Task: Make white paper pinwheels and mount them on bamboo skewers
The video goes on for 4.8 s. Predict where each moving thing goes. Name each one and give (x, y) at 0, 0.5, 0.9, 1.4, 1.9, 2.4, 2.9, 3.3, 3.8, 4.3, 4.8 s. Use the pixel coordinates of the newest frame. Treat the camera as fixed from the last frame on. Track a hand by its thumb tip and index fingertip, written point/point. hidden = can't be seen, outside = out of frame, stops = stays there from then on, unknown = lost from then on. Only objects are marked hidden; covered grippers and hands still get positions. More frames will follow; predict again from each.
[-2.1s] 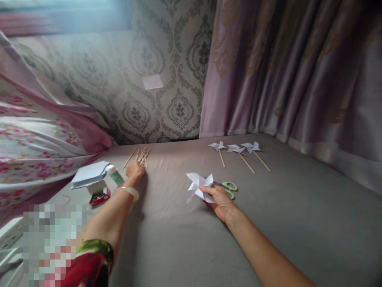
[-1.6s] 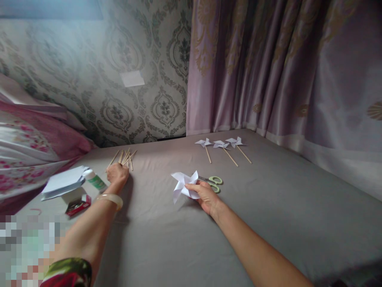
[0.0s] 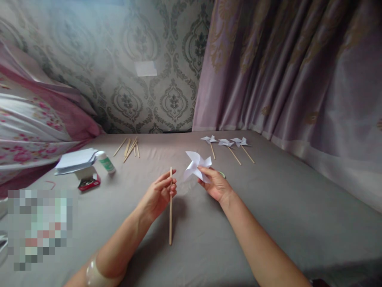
white paper pinwheel head: (198, 167) (197, 167) (196, 167) (188, 133) (186, 140) (188, 143) (176, 150) (170, 151) (167, 150) stops
bamboo skewer: (171, 206) (168, 209) (166, 206) (159, 175) (158, 171) (150, 170) (155, 153) (159, 149) (160, 149) (162, 150) (165, 150)
left hand: (174, 179)/(176, 171) (172, 181)/(171, 172) (170, 180)/(170, 171) (163, 154)/(164, 147) (160, 148)/(161, 146) (155, 150)/(154, 151) (155, 152)/(155, 150) (158, 151)/(159, 150) (158, 153)/(159, 150) (159, 155)/(159, 151) (162, 158)/(161, 153)
right hand: (198, 168)/(200, 165) (197, 169)/(199, 166) (196, 170)/(198, 167) (188, 135)/(192, 132) (185, 144)/(186, 139) (186, 147)/(188, 143) (174, 155)/(173, 153) (171, 155)/(166, 150) (168, 151)/(162, 146) stops

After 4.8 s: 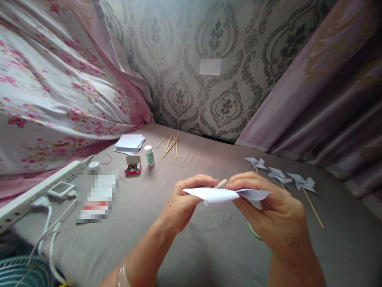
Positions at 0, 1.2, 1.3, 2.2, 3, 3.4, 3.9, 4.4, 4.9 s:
white paper pinwheel head: (227, 194) (218, 177) (216, 175) (206, 179) (216, 181) (209, 184) (206, 182) (210, 180) (217, 171)
bamboo skewer: (221, 184) hidden hidden hidden hidden hidden hidden hidden (200, 193)
left hand: (215, 193)/(215, 185) (208, 186)/(213, 182) (206, 187)/(213, 180) (208, 183)/(209, 179) (217, 189)/(215, 185) (209, 192)/(205, 191) (207, 189)/(203, 187) (210, 184)/(208, 185) (201, 202)/(203, 200)
right hand: (229, 195)/(228, 192) (217, 183)/(216, 176) (215, 180)/(214, 175) (205, 186)/(205, 180) (213, 189)/(214, 182) (204, 192)/(208, 184) (199, 190)/(206, 183) (207, 184)/(209, 181) (217, 176)/(217, 172)

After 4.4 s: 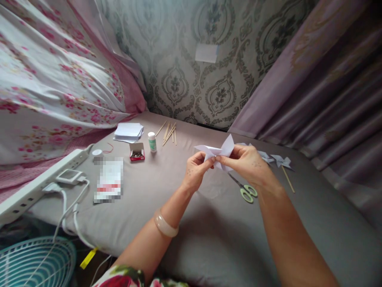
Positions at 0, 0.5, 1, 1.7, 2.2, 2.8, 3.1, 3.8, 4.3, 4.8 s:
white paper pinwheel head: (215, 155) (219, 149) (221, 146) (208, 139) (212, 143) (213, 142) (221, 146) (230, 152) (232, 155) (235, 158)
bamboo skewer: hidden (204, 170) (207, 170) (202, 165) (206, 169) (205, 168) (209, 168) (214, 174) (216, 176) (217, 176)
left hand: (216, 157)/(213, 160) (206, 177)/(206, 175) (211, 177)/(210, 177) (208, 172)/(207, 172) (212, 175)/(210, 177) (212, 175)/(210, 176) (212, 175)/(211, 178) (214, 180)/(217, 182) (216, 182)/(219, 185) (216, 183)/(219, 185)
right hand: (214, 157)/(215, 155) (221, 151)/(220, 149) (237, 136)/(226, 144) (219, 160)/(212, 153) (233, 156)/(232, 139) (222, 163)/(214, 157) (237, 153)/(232, 152) (237, 154)/(236, 149) (237, 156)/(235, 156) (242, 158)/(241, 154)

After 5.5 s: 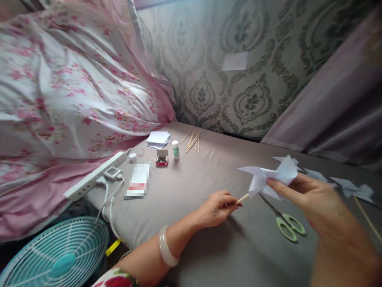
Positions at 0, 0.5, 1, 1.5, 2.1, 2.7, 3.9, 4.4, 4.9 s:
white paper pinwheel head: (270, 178) (266, 178) (257, 183) (256, 185) (258, 187) (260, 188) (254, 176) (268, 168) (263, 162)
bamboo skewer: (242, 199) (240, 200) hidden hidden hidden hidden (234, 205) (249, 193) (247, 191)
left hand: (240, 208)/(244, 209) (237, 211)/(242, 210) (248, 200)/(246, 190) (250, 198)/(248, 188) (254, 195)/(251, 190) (253, 196)/(242, 193) (252, 193)/(247, 180) (256, 207)/(251, 202) (255, 206)/(251, 201)

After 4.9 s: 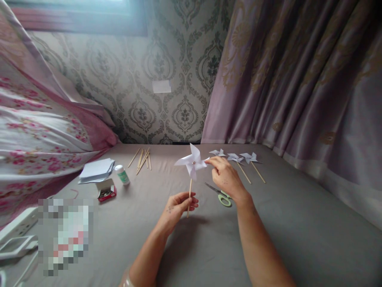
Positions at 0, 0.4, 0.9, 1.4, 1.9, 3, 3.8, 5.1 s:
white paper pinwheel head: (193, 162) (179, 159) (184, 158) (187, 160) (242, 148) hidden hidden (274, 158)
bamboo skewer: (190, 189) (182, 187) (192, 182) (195, 183) (249, 168) hidden hidden (285, 173)
left hand: (196, 198)/(196, 195) (190, 192)/(190, 190) (195, 192)/(193, 189) (199, 195)/(195, 190) (195, 197)/(194, 194) (198, 197)/(194, 196) (199, 197)/(194, 196) (200, 199)/(197, 198)
right hand: (217, 169)/(203, 163) (204, 182)/(201, 183) (193, 210)/(190, 209) (197, 210)/(193, 208) (247, 185)/(248, 186) unknown

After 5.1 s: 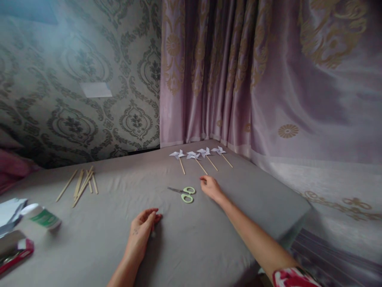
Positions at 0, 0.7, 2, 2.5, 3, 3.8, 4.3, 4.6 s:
left hand: (160, 209)/(158, 210) (158, 211)/(158, 213) (149, 219)/(151, 206) unknown
right hand: (198, 180)/(199, 178) (160, 212)/(154, 211) (228, 162)/(232, 161) unknown

